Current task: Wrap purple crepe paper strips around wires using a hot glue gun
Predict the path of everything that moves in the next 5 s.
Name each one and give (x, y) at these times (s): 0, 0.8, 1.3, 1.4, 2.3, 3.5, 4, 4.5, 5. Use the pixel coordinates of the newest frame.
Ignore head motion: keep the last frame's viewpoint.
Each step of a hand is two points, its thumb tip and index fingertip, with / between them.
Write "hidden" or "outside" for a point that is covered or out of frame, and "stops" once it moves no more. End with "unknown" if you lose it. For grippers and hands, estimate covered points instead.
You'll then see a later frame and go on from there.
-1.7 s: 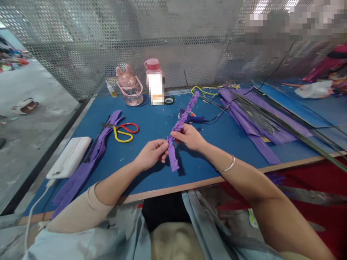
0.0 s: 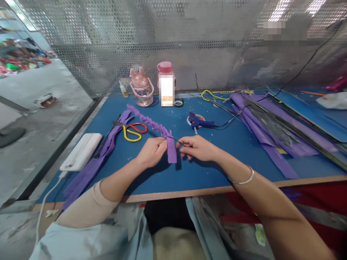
wire wrapped in purple crepe paper: (156, 126) (168, 140) (179, 151) (175, 149) (166, 138) (169, 140) stops
blue hot glue gun: (198, 122) (196, 123) (212, 109) (209, 109) (199, 133) (202, 134) (195, 137) stops
left hand: (167, 142)/(167, 153) (168, 141)/(173, 139) (176, 151)/(178, 150) (172, 147)/(173, 147) (164, 139)/(168, 136) (166, 142)/(171, 141) stops
right hand: (178, 151)/(175, 151) (199, 127)/(197, 119) (209, 111)/(208, 114) (208, 113)/(206, 115) (201, 142)/(195, 133) (203, 143)/(197, 134) (196, 143)/(192, 140) (196, 144)/(193, 141) (197, 144)/(195, 142)

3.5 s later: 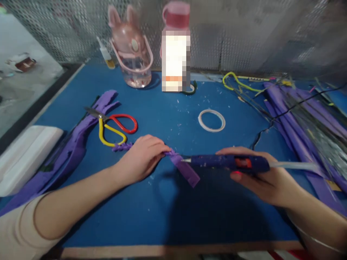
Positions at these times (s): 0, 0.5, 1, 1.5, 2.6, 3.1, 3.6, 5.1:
wire wrapped in purple crepe paper: (169, 152) (169, 154) (170, 155) (170, 154) (184, 142) (187, 186) (193, 190) (188, 185)
blue hot glue gun: (232, 162) (214, 159) (215, 160) (215, 162) (214, 122) (241, 156) stops
left hand: (164, 155)/(172, 153) (166, 155)/(170, 155) (166, 155)/(170, 156) (166, 155)/(170, 155) (176, 152)/(186, 138) (195, 191)/(187, 192) (190, 193)/(190, 187) (185, 186)/(190, 181)
right hand: (228, 174)/(219, 156) (212, 167)/(205, 158) (213, 170)/(207, 162) (215, 172)/(211, 165) (220, 134)/(219, 110) (201, 188)/(197, 173) (194, 199)/(195, 183) (192, 187)/(193, 181)

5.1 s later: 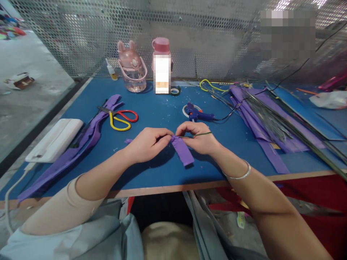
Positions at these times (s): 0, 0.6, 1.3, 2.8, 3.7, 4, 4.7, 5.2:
wire wrapped in purple crepe paper: (173, 139) (173, 137) (167, 143) (161, 134) (161, 134) (161, 133) (170, 134) (173, 137)
blue hot glue gun: (196, 113) (196, 113) (194, 114) (182, 129) (182, 130) (193, 121) (189, 111) (193, 112)
left hand: (171, 136)/(175, 139) (171, 139)/(174, 137) (167, 141)/(168, 140) (159, 133)/(159, 134) (159, 133)/(159, 134) (159, 133)/(163, 131) (166, 132)/(175, 133) (172, 135)/(171, 142)
right hand: (176, 139)/(177, 137) (175, 141)/(179, 137) (201, 122)/(194, 108) (183, 135)/(186, 136) (183, 138)/(184, 138) (193, 127)/(189, 120) (188, 116)/(185, 110) (177, 138)/(178, 136)

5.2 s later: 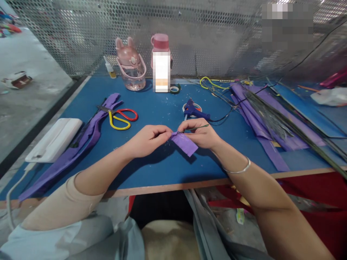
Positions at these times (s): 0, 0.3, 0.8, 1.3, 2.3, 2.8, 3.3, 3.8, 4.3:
wire wrapped in purple crepe paper: (173, 136) (175, 137) (170, 128) (173, 131) (171, 131) (170, 133) (167, 132) (149, 127) (165, 138)
left hand: (172, 134)/(172, 141) (173, 138)/(175, 140) (168, 127)/(172, 124) (171, 131)/(176, 128) (170, 132)/(174, 131) (170, 134)/(173, 131) (168, 133)/(173, 123) (168, 130)/(170, 126) (167, 133)/(169, 133)
right hand: (177, 137)/(178, 135) (176, 143)/(179, 134) (180, 135)/(175, 139) (177, 136)/(175, 135) (174, 134)/(175, 129) (172, 134)/(174, 130) (172, 136)/(176, 130) (184, 126)/(182, 131) (177, 132)/(175, 134)

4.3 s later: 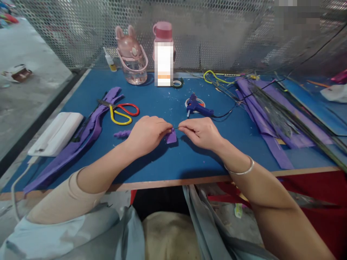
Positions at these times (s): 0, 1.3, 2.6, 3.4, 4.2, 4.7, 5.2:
wire wrapped in purple crepe paper: (167, 134) (163, 128) (163, 129) (175, 131) (175, 130) (171, 124) (173, 136)
blue hot glue gun: (197, 108) (190, 120) (204, 102) (200, 106) stops
left hand: (169, 129)/(171, 129) (164, 127)/(166, 127) (164, 128)/(165, 126) (176, 130)/(175, 135) (172, 132)/(176, 127) (167, 124)/(173, 122) (179, 148)/(189, 146)
right hand: (180, 127)/(177, 130) (194, 124)/(191, 121) (202, 109)/(199, 98) (179, 131)/(178, 131) (179, 134)/(181, 128) (181, 137)/(174, 116) (178, 132)/(171, 136)

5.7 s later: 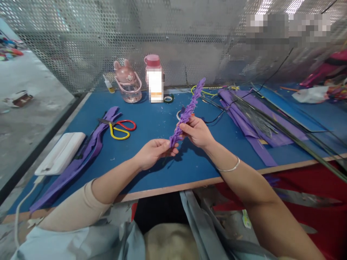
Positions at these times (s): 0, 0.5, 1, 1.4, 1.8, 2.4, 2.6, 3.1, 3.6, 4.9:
wire wrapped in purple crepe paper: (187, 114) (155, 120) (154, 122) (154, 122) (154, 122) (154, 122) (154, 122) (154, 122) (154, 122) (189, 122)
left hand: (173, 143)/(178, 148) (162, 131)/(164, 140) (167, 137)/(169, 130) (155, 121)/(159, 128) (151, 120)/(156, 123) (158, 126)/(162, 127) (160, 131)/(163, 126) (155, 122)/(158, 127) (146, 132)/(144, 123) (171, 143)/(171, 151)
right hand: (178, 125)/(179, 126) (190, 115)/(196, 128) (171, 143)/(159, 137) (165, 163)/(152, 135) (165, 153)/(155, 130) (166, 159)/(155, 129) (170, 149)/(157, 128) (163, 160)/(153, 132) (170, 133)/(178, 142) (175, 126)/(175, 132)

